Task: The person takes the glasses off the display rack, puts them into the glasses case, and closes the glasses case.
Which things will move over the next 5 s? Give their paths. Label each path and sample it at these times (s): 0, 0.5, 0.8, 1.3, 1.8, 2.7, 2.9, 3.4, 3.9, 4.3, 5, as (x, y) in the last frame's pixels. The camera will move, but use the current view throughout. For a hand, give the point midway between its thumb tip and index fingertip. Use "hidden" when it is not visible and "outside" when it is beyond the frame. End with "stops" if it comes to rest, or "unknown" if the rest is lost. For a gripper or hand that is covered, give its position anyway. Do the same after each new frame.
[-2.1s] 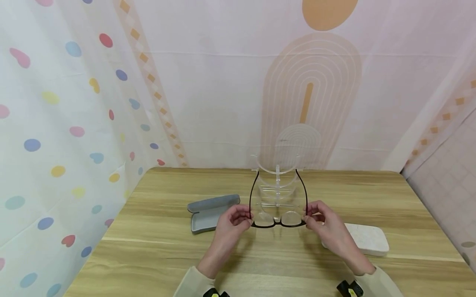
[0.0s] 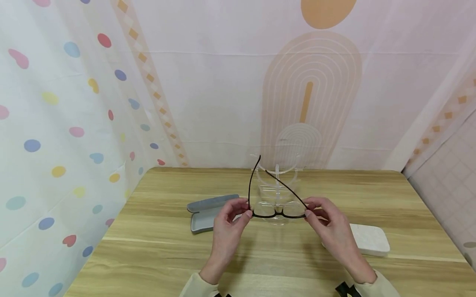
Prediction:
black-framed glasses: (278, 212) (277, 213) (277, 213) (277, 213) (277, 214) (276, 215) (276, 215) (276, 215) (277, 217) (274, 218) (258, 217)
left hand: (239, 206) (238, 206) (238, 205) (238, 205) (239, 207) (242, 210) (242, 211) (243, 213) (243, 214) (240, 215) (222, 217)
right hand: (292, 206) (290, 209) (290, 211) (289, 212) (289, 213) (288, 213) (288, 213) (288, 213) (288, 212) (284, 213) (271, 212)

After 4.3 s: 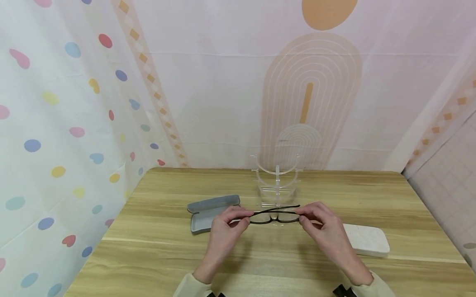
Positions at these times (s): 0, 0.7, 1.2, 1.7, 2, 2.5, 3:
black-framed glasses: (274, 219) (258, 217) (247, 216) (233, 215) (227, 215) (221, 214) (218, 214)
left hand: (240, 215) (222, 217) (210, 215) (197, 214) (191, 213) (185, 212) (184, 212)
right hand: (285, 214) (271, 212) (259, 210) (246, 206) (240, 204) (232, 202) (229, 203)

